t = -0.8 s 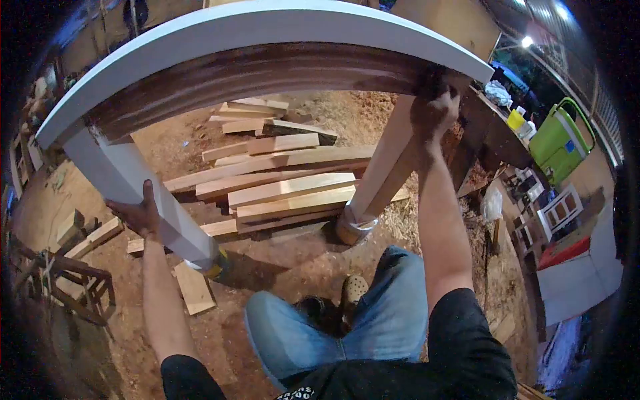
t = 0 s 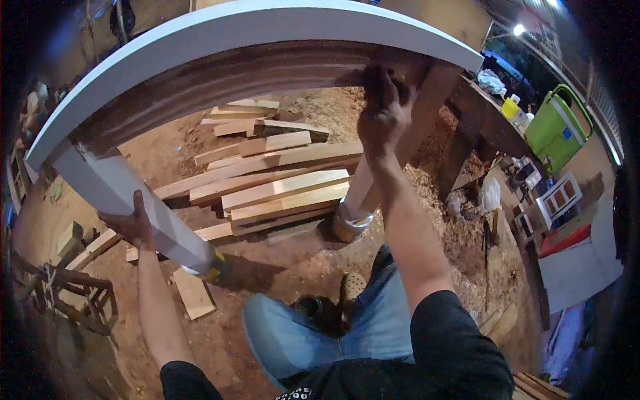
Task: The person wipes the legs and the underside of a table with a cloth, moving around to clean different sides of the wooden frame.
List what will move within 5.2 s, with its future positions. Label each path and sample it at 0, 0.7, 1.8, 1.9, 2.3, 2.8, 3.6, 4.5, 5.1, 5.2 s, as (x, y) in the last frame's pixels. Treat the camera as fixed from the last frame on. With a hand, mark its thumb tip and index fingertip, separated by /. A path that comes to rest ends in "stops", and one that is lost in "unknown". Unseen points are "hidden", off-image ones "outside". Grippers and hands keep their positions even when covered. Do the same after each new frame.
dark brown stained cloth: (381, 82) (406, 89) (301, 80) (353, 83) (379, 80) (331, 64) (231, 95) (272, 70) (218, 78) (202, 80)
right hand: (382, 85)/(381, 71) (405, 91)/(409, 84) (299, 90)/(295, 70) (342, 89)/(341, 73) (374, 84)/(380, 70) (323, 64)/(330, 48) (230, 108)/(218, 97) (260, 75)/(258, 60) (216, 91)/(209, 75) (198, 80)/(191, 61)

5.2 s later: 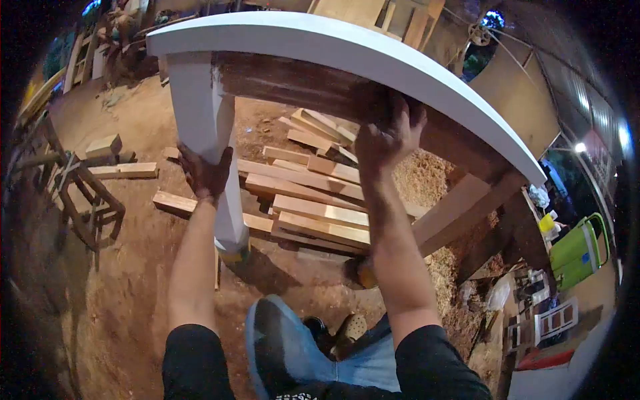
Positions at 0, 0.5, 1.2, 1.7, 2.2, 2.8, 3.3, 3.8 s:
dark brown stained cloth: (388, 106) (315, 85) (308, 91) (314, 85) (223, 75) (218, 83) (199, 82) (202, 94)
right hand: (382, 103)/(389, 87) (312, 104)/(303, 87) (304, 109)/(301, 94) (305, 98)/(298, 75) (226, 97)/(214, 79) (225, 107)/(209, 93) (199, 92)/(194, 78) (201, 104)/(196, 92)

